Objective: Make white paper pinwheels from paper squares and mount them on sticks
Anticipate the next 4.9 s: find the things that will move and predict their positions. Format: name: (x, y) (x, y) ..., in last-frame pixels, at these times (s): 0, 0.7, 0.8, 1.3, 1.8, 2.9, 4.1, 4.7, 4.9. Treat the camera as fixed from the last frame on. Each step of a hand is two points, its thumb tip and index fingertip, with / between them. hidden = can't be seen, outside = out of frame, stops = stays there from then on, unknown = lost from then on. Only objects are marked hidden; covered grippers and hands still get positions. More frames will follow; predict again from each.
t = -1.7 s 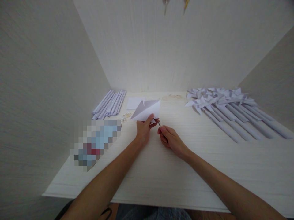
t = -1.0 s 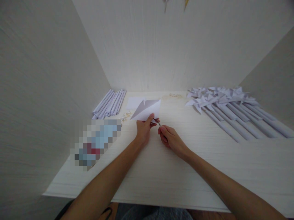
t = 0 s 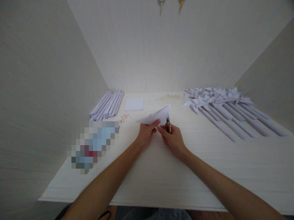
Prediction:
creased white paper square with slits: (157, 116) (161, 117) (160, 117) (153, 113) (149, 115) (153, 114) (144, 114) (143, 113) (141, 113)
small metal thread snips: (169, 125) (186, 119) (185, 118) (168, 124) (167, 124) (170, 123) (163, 123) (159, 125) (158, 126)
left hand: (161, 120)/(157, 118) (162, 123)/(160, 123) (164, 125)/(161, 124) (160, 120)/(157, 120) (156, 118)/(152, 118) (160, 121)/(156, 119) (151, 115)/(150, 117) stops
right hand: (157, 127)/(160, 130) (174, 117)/(179, 122) (173, 117)/(179, 122) (158, 126)/(162, 132) (158, 127)/(160, 131) (158, 126)/(162, 129) (161, 123)/(157, 127) (158, 127)/(156, 132) (156, 129)/(155, 135)

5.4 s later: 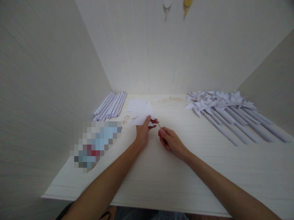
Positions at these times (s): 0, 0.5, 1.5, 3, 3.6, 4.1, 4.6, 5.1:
creased white paper square with slits: (142, 114) (144, 114) (144, 113) (155, 115) (157, 114) (157, 115) (162, 122) (154, 116)
small metal thread snips: (160, 128) (160, 128) (161, 128) (170, 126) (171, 125) (176, 125) (185, 122) (170, 129)
left hand: (151, 115)/(152, 118) (153, 116)/(154, 120) (154, 116)/(155, 121) (162, 121)/(161, 125) (159, 119)/(159, 118) (154, 117)/(154, 116) (166, 126)/(164, 120) (159, 120)/(156, 115)
right hand: (158, 129)/(159, 136) (158, 129)/(160, 137) (159, 129)/(162, 138) (158, 130)/(162, 132) (158, 129)/(165, 133) (164, 126)/(168, 128) (173, 120)/(179, 128) (158, 129)/(162, 134)

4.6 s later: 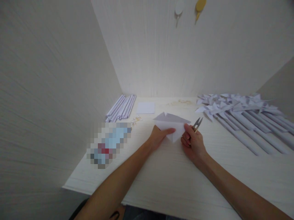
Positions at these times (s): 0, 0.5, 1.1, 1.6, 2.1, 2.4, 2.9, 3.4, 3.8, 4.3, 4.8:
creased white paper square with slits: (172, 125) (164, 118) (163, 118) (161, 118) (159, 118) (160, 118) (163, 118) stops
small metal thread snips: (196, 126) (180, 132) (181, 129) (179, 129) (180, 130) (181, 129) (181, 129) (181, 129) (182, 129) (182, 128) (184, 128)
left hand: (176, 129)/(174, 123) (169, 123)/(166, 117) (170, 123)/(168, 124) (169, 124)/(167, 124) (169, 123)/(166, 124) (169, 124)/(168, 124) (171, 125)/(168, 122) (172, 126)/(169, 122) (171, 125)/(169, 124) stops
right hand: (184, 124)/(189, 132) (168, 132)/(172, 137) (171, 131)/(172, 135) (169, 132)/(171, 135) (170, 132)/(171, 134) (170, 131)/(171, 133) (169, 133)/(172, 134) (170, 130)/(173, 136) (171, 129)/(172, 135) (172, 128)/(173, 134) (173, 128)/(176, 134)

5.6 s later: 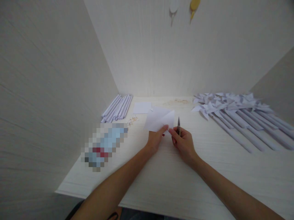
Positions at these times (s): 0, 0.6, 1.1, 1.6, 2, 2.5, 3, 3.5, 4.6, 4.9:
creased white paper square with slits: (159, 119) (160, 120) (154, 118) (148, 116) (148, 116) (150, 116) (151, 116) (149, 115) (162, 120) (161, 120)
small metal thread snips: (179, 127) (181, 127) (178, 126) (170, 128) (166, 129) (166, 131) (167, 131) (166, 132) (178, 130) (178, 128)
left hand: (168, 125)/(165, 124) (169, 126)/(167, 128) (163, 122)/(162, 124) (158, 119)/(157, 119) (159, 119)/(157, 118) (160, 120)/(160, 120) (161, 120)/(160, 121) (160, 119)/(159, 120) (170, 128)/(169, 128) (170, 128)/(169, 131)
right hand: (169, 128)/(171, 135) (169, 128)/(174, 134) (170, 128)/(170, 131) (167, 129)/(164, 132) (165, 131)/(164, 138) (164, 132)/(168, 141) (164, 133)/(168, 142) (164, 133)/(167, 141) (171, 127)/(173, 133) (170, 128)/(172, 134)

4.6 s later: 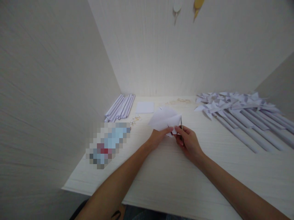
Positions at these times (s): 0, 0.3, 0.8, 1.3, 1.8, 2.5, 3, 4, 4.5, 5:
creased white paper square with slits: (165, 119) (165, 119) (164, 119) (164, 119) (165, 119) (173, 129) (172, 127) (169, 123) (160, 117) (164, 119)
small metal thread snips: (182, 130) (181, 128) (183, 126) (183, 126) (188, 116) (168, 108) (166, 108) hidden (168, 108) (168, 108)
left hand: (173, 128)/(173, 127) (173, 127)/(173, 131) (173, 128)/(172, 130) (173, 127)/(171, 129) (173, 127)/(170, 124) (178, 140)/(180, 134) (178, 139)/(179, 132) (176, 133)/(176, 127) (169, 123)/(168, 123) (172, 127)/(172, 130)
right hand: (175, 126)/(177, 132) (173, 127)/(176, 133) (175, 127)/(178, 133) (174, 127)/(177, 132) (185, 120)/(187, 119) (168, 111)/(168, 108) (166, 110)/(167, 107) unknown

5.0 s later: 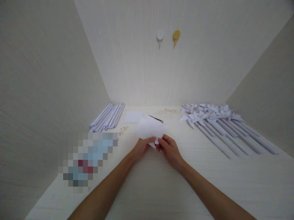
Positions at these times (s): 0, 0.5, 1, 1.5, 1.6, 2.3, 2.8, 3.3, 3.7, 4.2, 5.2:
creased white paper square with slits: (150, 129) (151, 129) (150, 130) (148, 130) (148, 130) (153, 135) (154, 135) (148, 130) (144, 127) (146, 128) (152, 129)
left hand: (158, 138)/(158, 140) (157, 137)/(157, 138) (157, 138)/(155, 136) (156, 136)/(155, 135) (156, 136)/(155, 135) (158, 139)/(156, 139) (158, 138)/(157, 140) (155, 135)/(153, 134) (152, 133)/(149, 132) (154, 134)/(152, 134) (156, 133)/(154, 133)
right hand: (157, 138)/(158, 143) (156, 142)/(158, 143) (159, 144)/(160, 141) (160, 139)/(160, 142) (160, 138)/(160, 142) (158, 143)/(160, 142) (159, 145)/(159, 141) (157, 142)/(159, 143) (155, 141)/(157, 144) (156, 139)/(158, 144) (153, 142)/(155, 142)

